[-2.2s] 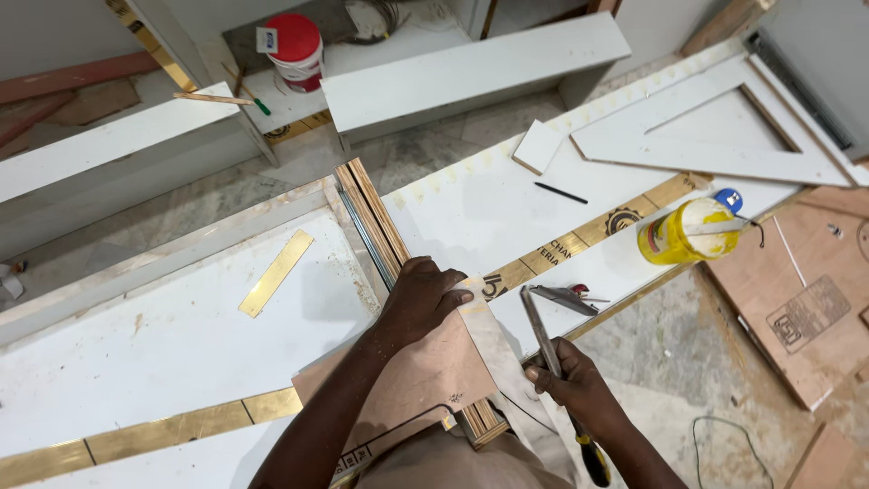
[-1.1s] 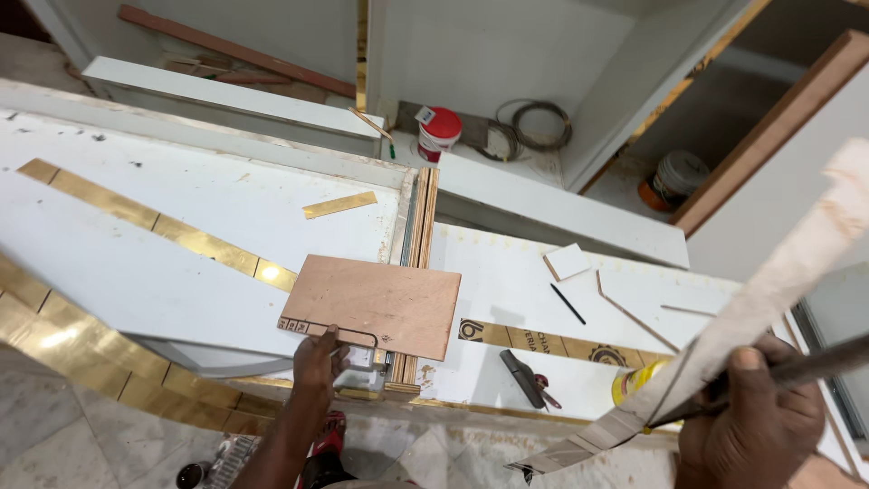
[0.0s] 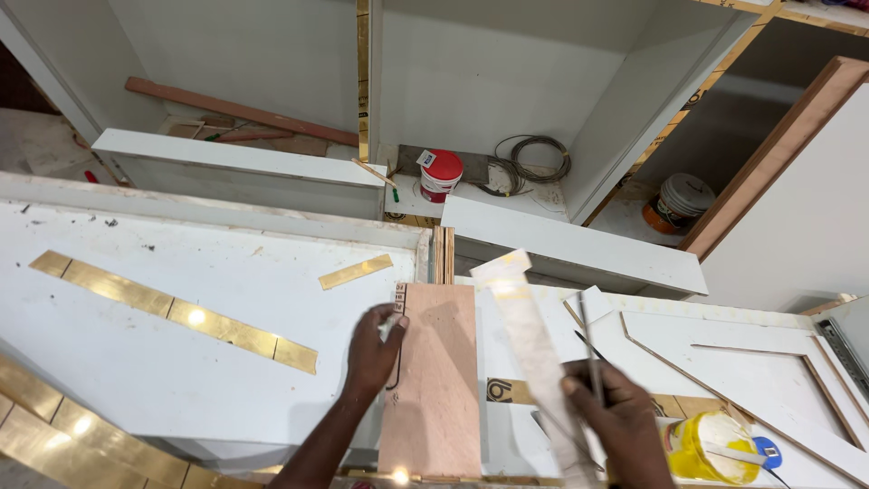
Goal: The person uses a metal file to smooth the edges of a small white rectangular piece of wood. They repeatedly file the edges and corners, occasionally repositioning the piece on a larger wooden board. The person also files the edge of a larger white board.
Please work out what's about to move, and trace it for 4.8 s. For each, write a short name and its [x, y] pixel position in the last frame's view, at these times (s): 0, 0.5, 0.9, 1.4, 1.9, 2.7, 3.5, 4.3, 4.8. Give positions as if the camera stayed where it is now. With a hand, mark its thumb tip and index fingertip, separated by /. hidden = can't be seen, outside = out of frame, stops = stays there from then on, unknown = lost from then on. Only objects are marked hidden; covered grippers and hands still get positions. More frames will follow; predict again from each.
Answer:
small plywood board with black print: [433, 378] [454, 365] [454, 365] [454, 365] [454, 365] [471, 331] [449, 337] [448, 330] [440, 323]
white marble-patterned laminate strip: [543, 369] [502, 376] [521, 404] [467, 331] [475, 314] [500, 322] [491, 316] [488, 305] [484, 305]
metal file with black and yellow handle: [596, 380] [551, 376] [601, 382] [582, 373] [516, 397] [497, 384] [511, 381] [506, 399] [503, 416]
left hand: [407, 321]/[397, 310] [440, 304]/[451, 302] [424, 366]/[429, 347] [444, 432]/[434, 419] [461, 438]/[456, 411] [443, 391]/[425, 349] [455, 430]/[459, 388] [471, 452]/[471, 405] [466, 453]/[471, 409]
right hand: [566, 382]/[564, 377] [521, 381]/[520, 379] [567, 396]/[556, 384] [549, 364]/[548, 355] [486, 392]/[493, 362] [475, 382]/[502, 344] [486, 366]/[505, 321] [480, 385]/[499, 342] [476, 407]/[489, 375]

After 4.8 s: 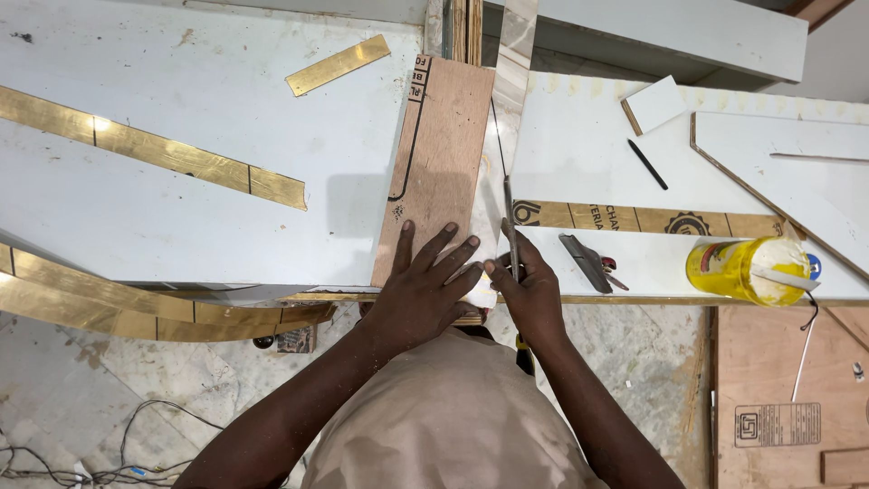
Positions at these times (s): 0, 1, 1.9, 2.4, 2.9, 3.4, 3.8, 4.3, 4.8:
white marble-patterned laminate strip: [502, 136] [497, 147] stops
metal file with black and yellow handle: [516, 274] [518, 294] [520, 292] [562, 333] [578, 375] [533, 313] [574, 367] [593, 387] [588, 384]
right hand: [484, 265]/[503, 227] [488, 280]/[500, 246] [490, 280]/[497, 241] [525, 299]/[529, 278] [555, 345]/[550, 312] [515, 298]/[514, 259] [546, 322]/[529, 299] [540, 317]/[531, 311] [542, 315]/[527, 317]

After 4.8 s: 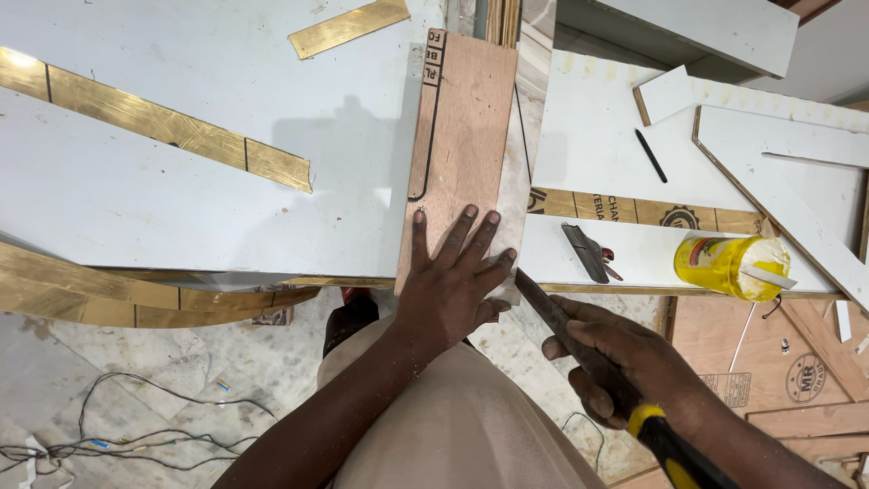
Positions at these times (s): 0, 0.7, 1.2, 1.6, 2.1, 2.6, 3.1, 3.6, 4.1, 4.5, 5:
metal file with black and yellow handle: [622, 391] [629, 376] [618, 366] [597, 350] [603, 369] [627, 368] [639, 360] [613, 340] [582, 321] [623, 367] [635, 344]
right hand: [579, 319]/[554, 316] [584, 307]/[560, 310] [570, 301]/[551, 300] [547, 288]/[526, 283] [554, 297]/[536, 295] [576, 303]/[553, 306] [584, 297]/[562, 291] [558, 283]/[537, 281] [533, 273]/[519, 276] [575, 304]/[552, 299] [579, 286]/[556, 281]

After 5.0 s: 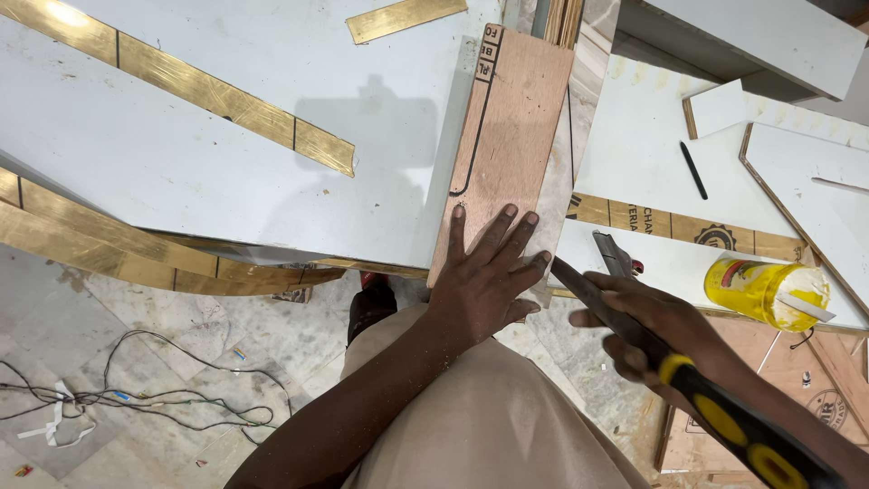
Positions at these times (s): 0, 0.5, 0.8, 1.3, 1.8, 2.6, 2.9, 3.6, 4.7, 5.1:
metal file with black and yellow handle: [665, 360] [619, 335] [664, 379] [652, 345] [608, 344] [615, 328] [670, 384] [692, 374] [658, 382] [679, 342]
right hand: [613, 296]/[587, 287] [570, 281]/[546, 279] [614, 306]/[587, 304] [604, 282]/[577, 280] [567, 286]/[548, 283] [565, 275]/[546, 281] [611, 308]/[585, 304] [622, 296]/[597, 296] [596, 305]/[576, 301] [608, 286]/[586, 287]

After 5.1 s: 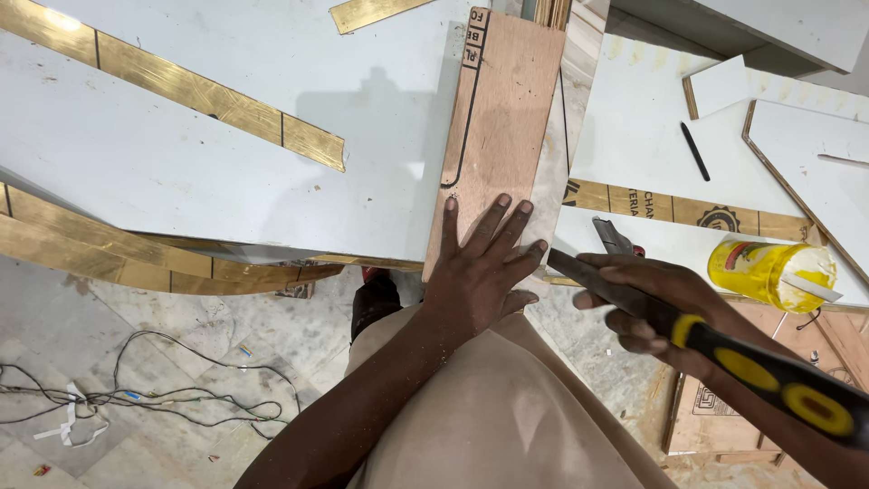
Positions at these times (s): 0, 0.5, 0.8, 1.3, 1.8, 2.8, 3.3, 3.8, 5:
small plywood board with black print: [497, 149] [499, 153] [498, 152] [501, 152] [498, 151] [500, 149] [490, 163] [489, 169] [496, 172]
metal file with black and yellow handle: [683, 327] [620, 311] [675, 357] [644, 353] [651, 349] [618, 330] [651, 349] [631, 297] [637, 306]
right hand: [609, 273]/[587, 274] [568, 258]/[553, 272] [605, 286]/[581, 284] [583, 280]/[565, 281] [593, 284]/[571, 283] [572, 271]/[558, 274] [604, 286]/[576, 278] [601, 258]/[576, 268] [607, 266]/[579, 278]

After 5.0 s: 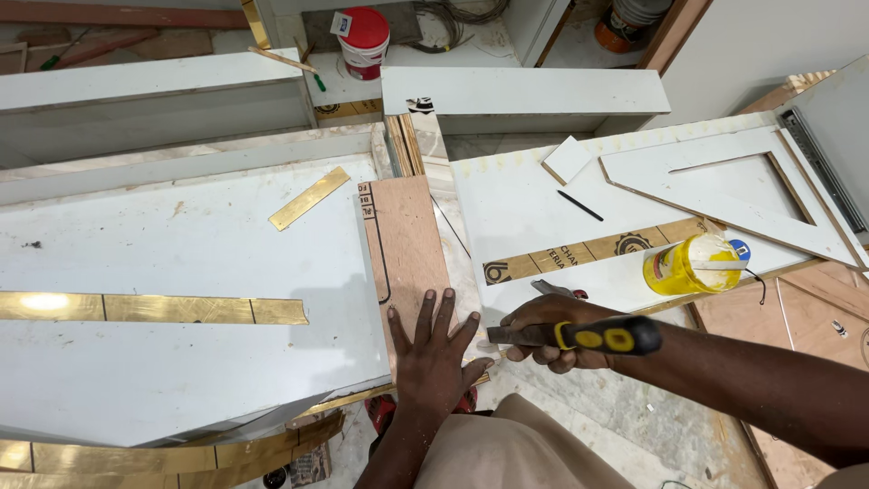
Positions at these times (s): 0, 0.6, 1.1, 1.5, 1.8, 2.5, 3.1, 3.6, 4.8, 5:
small plywood board with black print: [414, 280] [409, 280] [409, 276] [409, 276] [409, 275] [411, 275] [413, 269] [424, 268] [439, 280] [439, 280]
white marble-patterned laminate strip: [452, 228] [449, 230] [448, 226] [446, 224] [446, 224] [448, 224] [451, 218] [459, 211] [572, 165] [576, 177]
metal file with black and yellow handle: [562, 336] [568, 334] [554, 346] [561, 321] [553, 337] [565, 329] [584, 327] [542, 287] [568, 245] [597, 223]
left hand: [489, 366]/[472, 317] [486, 365]/[470, 318] [487, 363]/[469, 315] [487, 362]/[470, 316] [487, 362]/[470, 316] [489, 362]/[472, 315] [493, 364]/[476, 308] [507, 358]/[479, 305] [461, 350]/[448, 322] [460, 348]/[446, 327]
right hand: [523, 314]/[513, 333] [529, 312]/[513, 329] [509, 324]/[506, 341] [527, 304]/[508, 318] [511, 319]/[501, 335] [521, 310]/[513, 325] [550, 287]/[535, 283] [516, 298]/[510, 305] [540, 226]/[543, 235] [549, 234]/[555, 228]

